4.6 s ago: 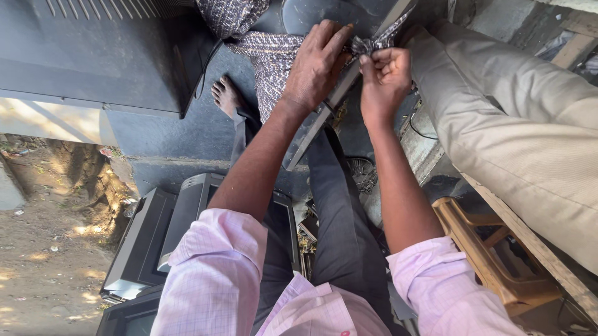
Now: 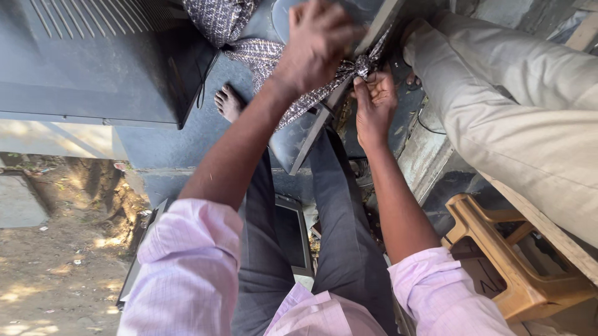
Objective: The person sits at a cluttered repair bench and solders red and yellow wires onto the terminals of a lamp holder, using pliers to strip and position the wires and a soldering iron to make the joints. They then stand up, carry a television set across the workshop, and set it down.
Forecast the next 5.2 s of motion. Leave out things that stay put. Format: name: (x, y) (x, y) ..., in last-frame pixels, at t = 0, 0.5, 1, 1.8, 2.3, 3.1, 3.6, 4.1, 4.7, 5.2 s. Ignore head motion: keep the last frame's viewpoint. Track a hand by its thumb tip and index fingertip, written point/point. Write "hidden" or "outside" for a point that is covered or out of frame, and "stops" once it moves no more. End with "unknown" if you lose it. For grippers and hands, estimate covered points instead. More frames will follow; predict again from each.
black CRT television: (285, 19) (285, 19) (285, 19) (282, 41) (256, 35) (275, 105) (287, 105) (277, 99) (280, 107) (308, 204)
dark patterned cloth: (262, 56) (265, 59) (270, 65) (228, 66) (228, 66) (228, 66) (263, 36) (320, 6) stops
right hand: (348, 42)/(361, 42) (350, 45)/(357, 40) (373, 48)/outside (346, 31)/outside unknown

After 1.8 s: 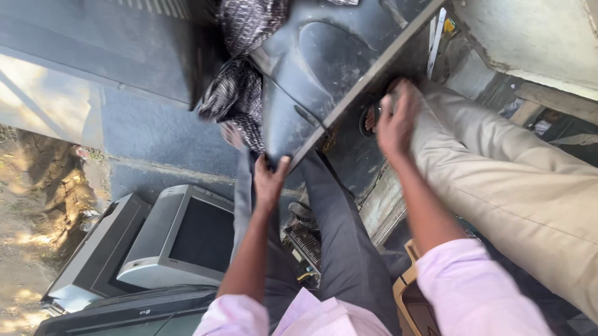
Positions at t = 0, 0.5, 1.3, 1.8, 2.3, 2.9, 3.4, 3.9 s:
black CRT television: (320, 56) (297, 46) (294, 112) (302, 116) (295, 108) (299, 115) (307, 211) outside
dark patterned cloth: (241, 75) (241, 75) (241, 75) (284, 56) (347, 41) stops
left hand: (291, 132)/(258, 127) (264, 124)/(259, 115) (237, 144)/(219, 142) (231, 136)/(222, 141) (227, 136)/(218, 143) (231, 135)/(224, 145) (193, 217)/(194, 211) outside

